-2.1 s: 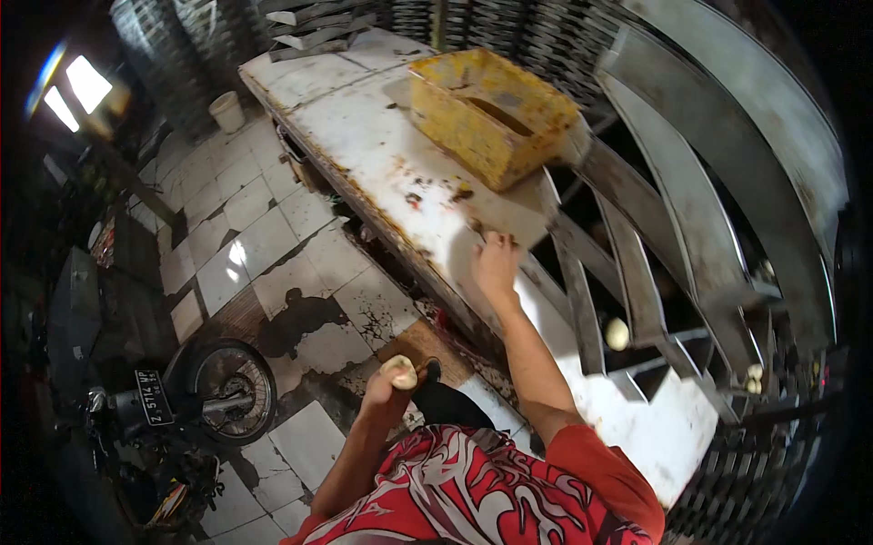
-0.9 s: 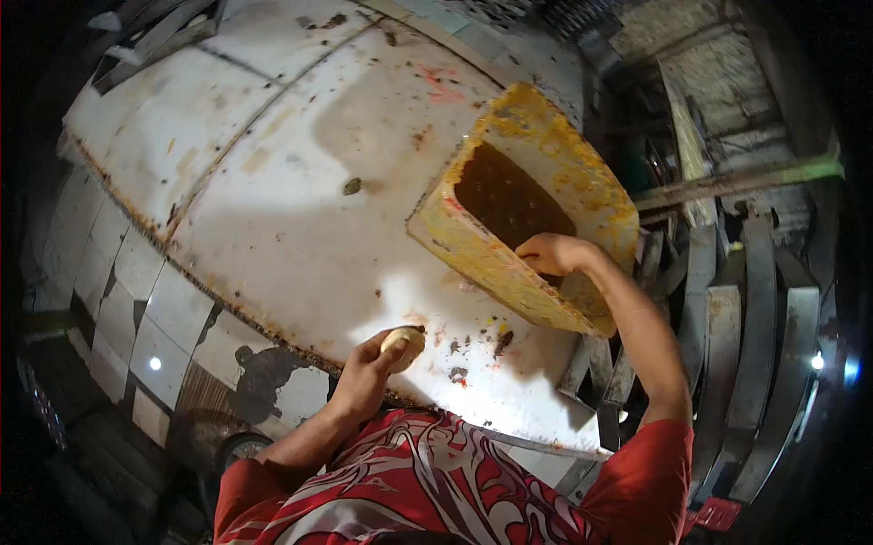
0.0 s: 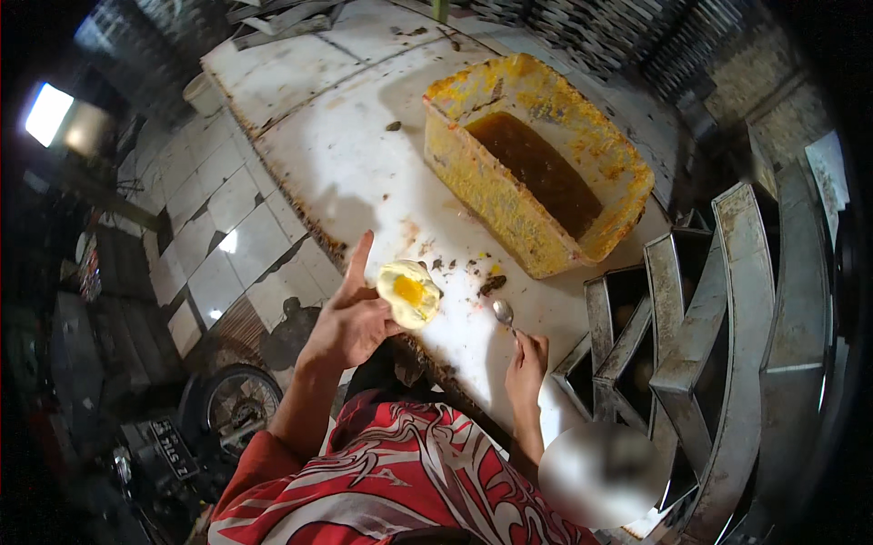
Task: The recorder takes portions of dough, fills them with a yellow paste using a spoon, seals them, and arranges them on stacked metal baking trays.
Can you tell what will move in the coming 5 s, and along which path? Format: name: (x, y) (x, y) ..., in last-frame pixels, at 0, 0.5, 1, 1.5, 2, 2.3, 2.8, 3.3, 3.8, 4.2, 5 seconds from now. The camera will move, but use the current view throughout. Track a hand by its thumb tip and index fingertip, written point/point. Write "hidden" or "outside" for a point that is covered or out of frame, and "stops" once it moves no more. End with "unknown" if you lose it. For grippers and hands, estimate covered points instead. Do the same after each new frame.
metal spoon: (507, 319) (523, 359) stops
pale dough ball: (408, 293) (417, 446) (501, 520) outside (631, 524) (642, 529) (677, 533) (715, 534) hidden hidden hidden
left hand: (384, 297)/(381, 240) (409, 451)/(430, 400) (498, 522)/(511, 513) outside/(606, 544) (639, 518)/(634, 520) (640, 527)/(640, 525) (638, 500)/(657, 482) outside outside/(687, 523) (650, 507)/(657, 501) outside
right hand: (512, 342)/(513, 330) (426, 427)/(423, 421) (500, 535)/(510, 528) outside (623, 538)/(635, 531) (636, 535)/(647, 529) (637, 488)/(637, 483) (632, 496)/(636, 494) unknown

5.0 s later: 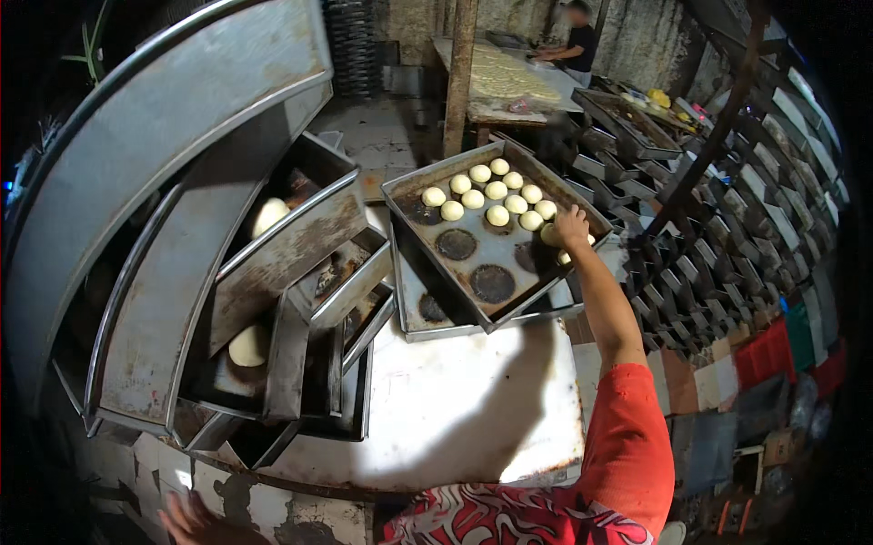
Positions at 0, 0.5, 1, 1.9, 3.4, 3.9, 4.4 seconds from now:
metal spoon: (196, 405) (196, 405) (196, 405) (123, 290) (190, 403) (198, 407) (198, 407)
pale dough ball: (552, 234) (344, 473) (239, 529) (134, 380) (142, 424) (184, 489) (274, 501)
left hand: (182, 518)/(166, 498) (296, 521)/(314, 503) (217, 537)/(221, 523) (121, 389)/(127, 374) (123, 427)/(129, 406) (174, 485)/(175, 474) (259, 501)/(265, 490)
right hand: (555, 228)/(558, 220) (353, 497)/(346, 471) (201, 495)/(208, 495) (123, 289)/(126, 287) (194, 414)/(189, 404) (178, 506)/(165, 493) (279, 525)/(270, 514)

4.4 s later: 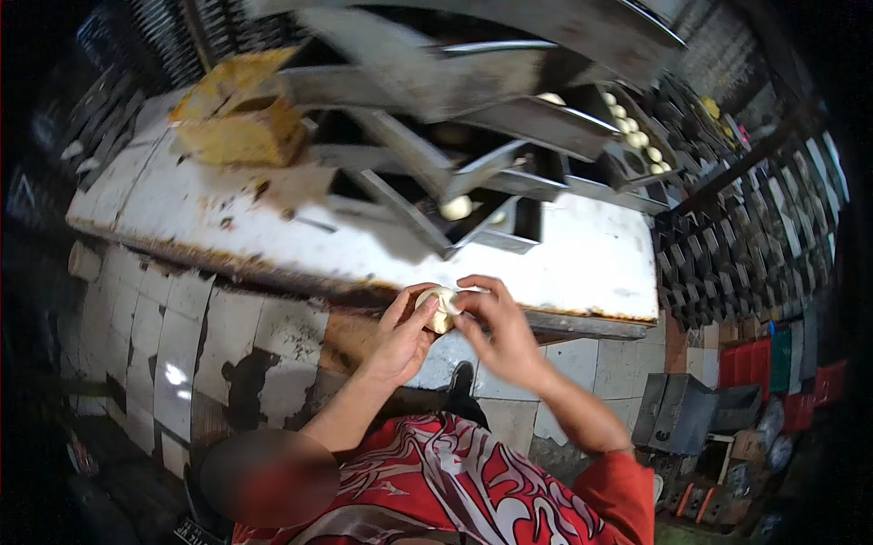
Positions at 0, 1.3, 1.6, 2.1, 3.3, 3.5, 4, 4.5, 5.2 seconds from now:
metal spoon: (308, 221) (308, 221) (308, 221) (308, 221) (308, 221) (308, 221) (290, 217) (221, 128) (210, 131)
pale dough ball: (438, 309) hidden (682, 205) outside hidden hidden hidden hidden hidden
pale dough ball: hidden hidden hidden hidden (567, 238) (432, 391) (304, 356) (255, 215) (181, 206)
metal baking tray: (532, 25) (532, 25) outside outside outside stops
left hand: (434, 301)/(439, 289) (442, 138)/(390, 80) (464, 141)/(434, 106) (430, 135)/(400, 108) (504, 304)/(519, 282) (426, 388)/(428, 369) (300, 361)/(299, 340) (257, 237)/(257, 218) (175, 212)/(187, 203)
right hand: (463, 328)/(461, 309) (573, 275)/(578, 268) (681, 203)/(659, 181) outside (566, 251)/(577, 233) (488, 400)/(471, 394) (296, 233)/(299, 216) (231, 146)/(235, 145) (242, 143)/(247, 145)

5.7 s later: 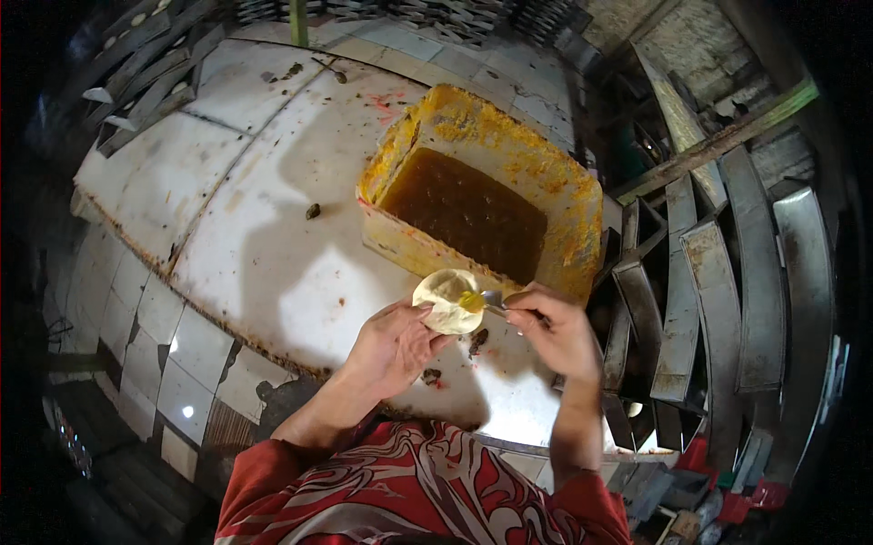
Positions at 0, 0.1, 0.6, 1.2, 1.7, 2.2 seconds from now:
metal spoon: (495, 302) (485, 329) (509, 389) (516, 395) stops
pale dough ball: (449, 301) (462, 324) (448, 449) (500, 518) (605, 517) (649, 491)
left hand: (423, 304)/(447, 292) (435, 325)/(467, 313) (443, 465)/(424, 420) (485, 518)/(486, 495) (609, 512)/(611, 502) (651, 494)/(652, 481)
right hand: (511, 317)/(509, 306) (504, 333)/(503, 326) (519, 388)/(520, 380) (512, 534)/(509, 530) (618, 517)/(622, 511) (654, 494)/(659, 490)

